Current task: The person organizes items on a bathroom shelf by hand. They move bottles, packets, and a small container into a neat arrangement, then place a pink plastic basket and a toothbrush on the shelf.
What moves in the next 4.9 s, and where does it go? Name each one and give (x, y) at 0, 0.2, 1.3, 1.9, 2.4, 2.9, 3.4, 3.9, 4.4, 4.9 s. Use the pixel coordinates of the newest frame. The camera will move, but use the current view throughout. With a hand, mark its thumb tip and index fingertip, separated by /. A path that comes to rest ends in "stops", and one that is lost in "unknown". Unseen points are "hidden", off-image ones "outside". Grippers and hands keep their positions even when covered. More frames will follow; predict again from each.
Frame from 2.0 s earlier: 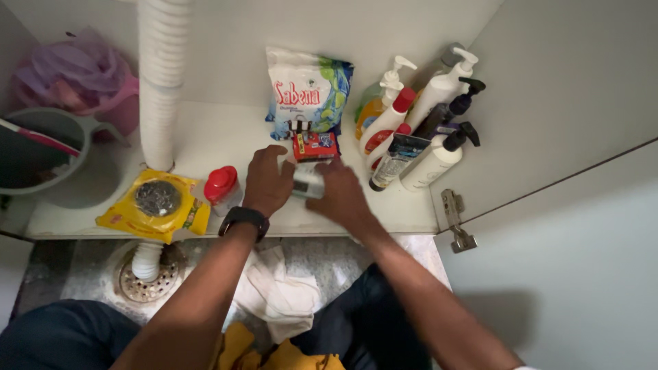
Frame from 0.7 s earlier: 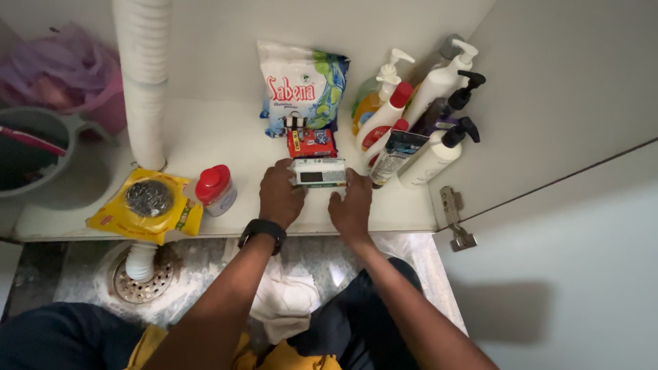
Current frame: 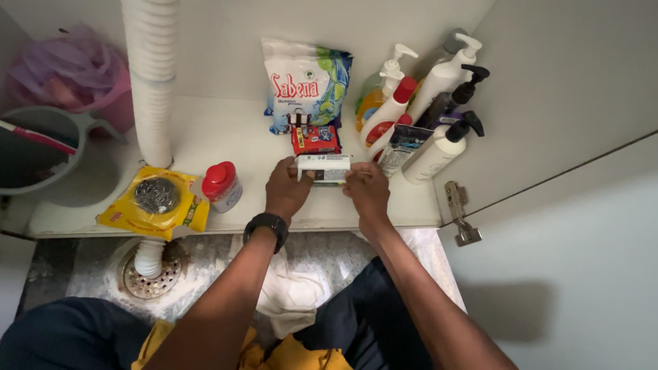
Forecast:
green Vim soap bar packet: (324, 170) (330, 171) (329, 175) (338, 169) (327, 163) (325, 166) (320, 167) (319, 167) (317, 166) (293, 179)
left hand: (312, 173)/(294, 160) (308, 161)/(307, 165) (315, 188)/(305, 158) (332, 155)/(322, 144) (312, 160)/(310, 151) (314, 185)/(298, 158) (307, 183)/(297, 156) (306, 183)/(292, 156) (306, 183)/(292, 156) (301, 178)/(287, 145)
right hand: (349, 173)/(351, 167) (351, 177)/(351, 165) (352, 181)/(358, 166) (324, 184)/(321, 175) (343, 174)/(351, 165) (341, 183)/(346, 169) (336, 184)/(338, 170) (337, 180)/(339, 170) (336, 180)/(338, 171) (326, 180)/(343, 161)

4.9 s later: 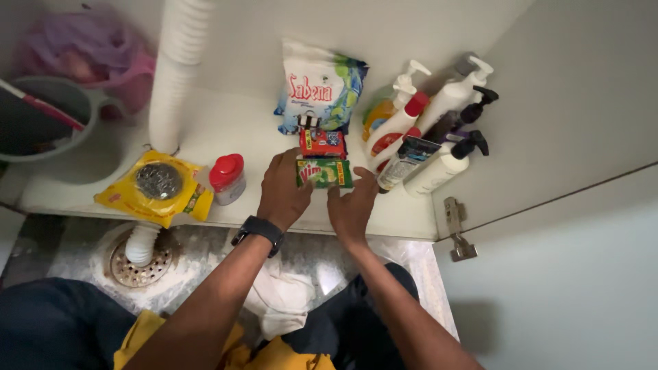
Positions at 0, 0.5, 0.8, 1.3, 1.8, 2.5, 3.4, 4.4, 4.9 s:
small white container with red cap: (227, 179) (227, 179) (230, 176) (236, 171) (284, 184) (313, 183) (320, 186) (428, 201) (423, 198)
yellow steel scrubber packet: (157, 187) (157, 187) (157, 187) (157, 187) (146, 188) (179, 187) stops
left hand: (310, 181)/(299, 147) (261, 155)/(260, 124) (222, 164)/(229, 146) (222, 173)/(209, 147) (213, 224)/(192, 174) (298, 198)/(291, 152) (326, 204)/(312, 179) (388, 230)/(381, 198) (397, 231)/(389, 201)
right hand: (334, 186)/(353, 169) (262, 185)/(263, 149) (232, 200)/(232, 151) (209, 196)/(222, 161) (250, 206)/(271, 176) (300, 201)/(315, 169) (320, 201)/(333, 171) (406, 202)/(448, 195) (407, 205)/(445, 197)

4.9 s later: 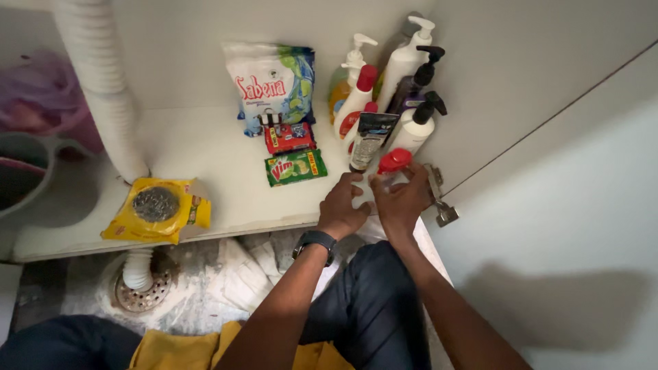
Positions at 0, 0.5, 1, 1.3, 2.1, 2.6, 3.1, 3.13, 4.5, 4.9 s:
yellow steel scrubber packet: (156, 210) (156, 210) (156, 210) (156, 210) (156, 210) (156, 210) (156, 210) (156, 210) (241, 190) (293, 188)
left hand: (370, 206)/(358, 178) (373, 217)/(370, 174) (375, 219)/(369, 174) (374, 221)/(368, 176) (370, 207)/(363, 171) (255, 173)/(263, 152) (191, 196)/(194, 166) (189, 193)/(192, 165) (193, 214)/(185, 179) (253, 218)/(256, 172)
right hand: (371, 178)/(407, 162) (371, 182)/(403, 166) (371, 183)/(402, 169) (370, 182)/(401, 168) (371, 189)/(400, 182) (278, 198)/(287, 183) (205, 225)/(202, 179) (202, 227)/(199, 181) (249, 230)/(228, 210) (287, 188)/(285, 171)

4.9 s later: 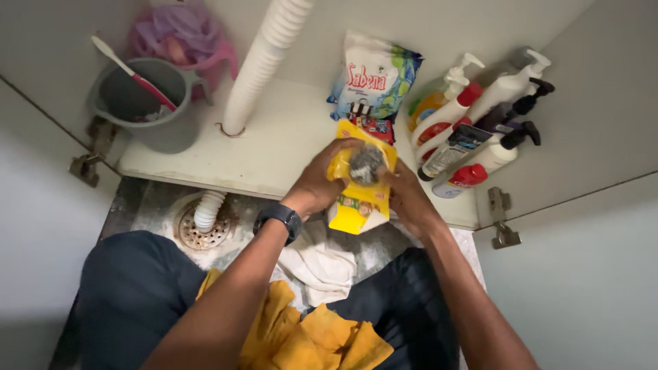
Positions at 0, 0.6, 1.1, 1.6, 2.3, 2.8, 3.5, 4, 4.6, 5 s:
yellow steel scrubber packet: (363, 173) (377, 163) (373, 159) (364, 169) (372, 167) (374, 153) (343, 121) (364, 132) (385, 113) (393, 94)
left hand: (342, 185)/(358, 145) (352, 184)/(364, 166) (364, 167)/(363, 155) (368, 169)/(333, 141) (374, 164)/(341, 143) (369, 132)/(361, 106) (343, 111)/(330, 108) (351, 115)/(344, 125) (384, 58)/(402, 32) (362, 103)/(367, 93)
right hand: (384, 166)/(377, 152) (405, 185)/(401, 159) (399, 189)/(388, 189) (395, 166)/(399, 146) (398, 170)/(403, 149) (382, 167)/(404, 131) (365, 135)/(399, 93) (387, 134)/(394, 128) (407, 119)/(429, 96) (420, 102)/(439, 72)

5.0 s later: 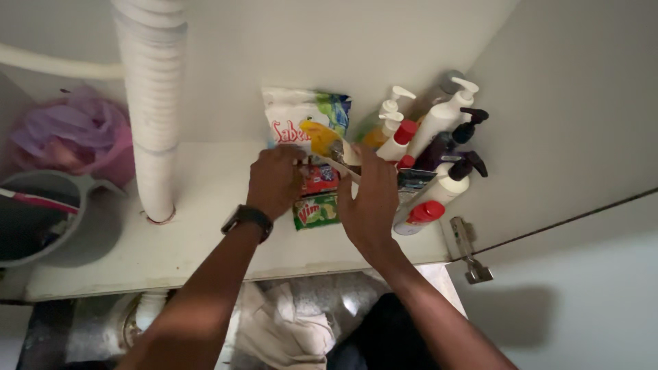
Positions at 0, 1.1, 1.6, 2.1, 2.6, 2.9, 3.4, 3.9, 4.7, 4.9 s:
yellow steel scrubber packet: (332, 151) (343, 164) (377, 210) (375, 204) (374, 199) (372, 195) (363, 183) (364, 182) (362, 177) (364, 175)
left hand: (297, 172)/(301, 159) (328, 238)/(332, 186) (322, 207)/(324, 170) (340, 240)/(322, 184) (341, 236)/(312, 175) (337, 238)/(325, 179) (345, 236)/(340, 190) (351, 225)/(345, 184) (349, 216)/(355, 186) (349, 195)/(346, 171)
right hand: (347, 176)/(358, 144) (351, 188)/(372, 156) (373, 235)/(398, 221) (364, 225)/(390, 211) (365, 222)/(387, 206) (364, 221)/(380, 218) (364, 209)/(370, 216) (373, 215)/(377, 211) (374, 211)/(375, 208) (375, 210)/(376, 204)

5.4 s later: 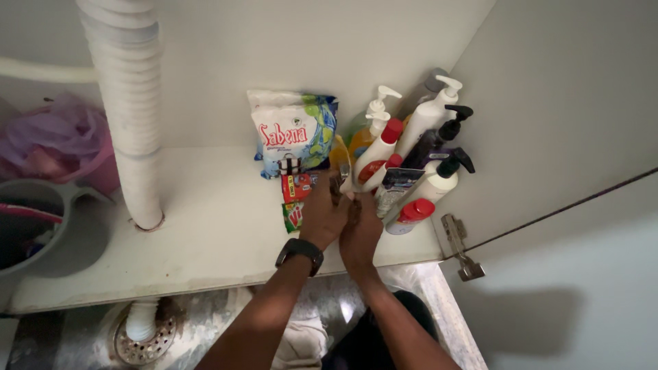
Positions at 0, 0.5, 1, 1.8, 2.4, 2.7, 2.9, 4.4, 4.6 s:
yellow steel scrubber packet: (341, 168) (347, 165) (345, 161) (341, 147) (334, 149) (335, 149) (333, 150) (262, 184) (262, 184)
left hand: (350, 193)/(337, 175) (340, 184)/(338, 173) (348, 180)/(340, 170) (347, 181)/(339, 171) (323, 182)/(319, 178) (315, 186)/(312, 177) (310, 191)/(306, 176) (44, 242)/outside (69, 242)/(19, 196)
right hand: (350, 202)/(354, 191) (337, 209)/(350, 190) (327, 214)/(345, 187) (316, 195)/(326, 180) (308, 205)/(326, 173) (313, 201)/(330, 172) (311, 202)/(327, 172) (70, 237)/(56, 206) (65, 244)/(55, 219)

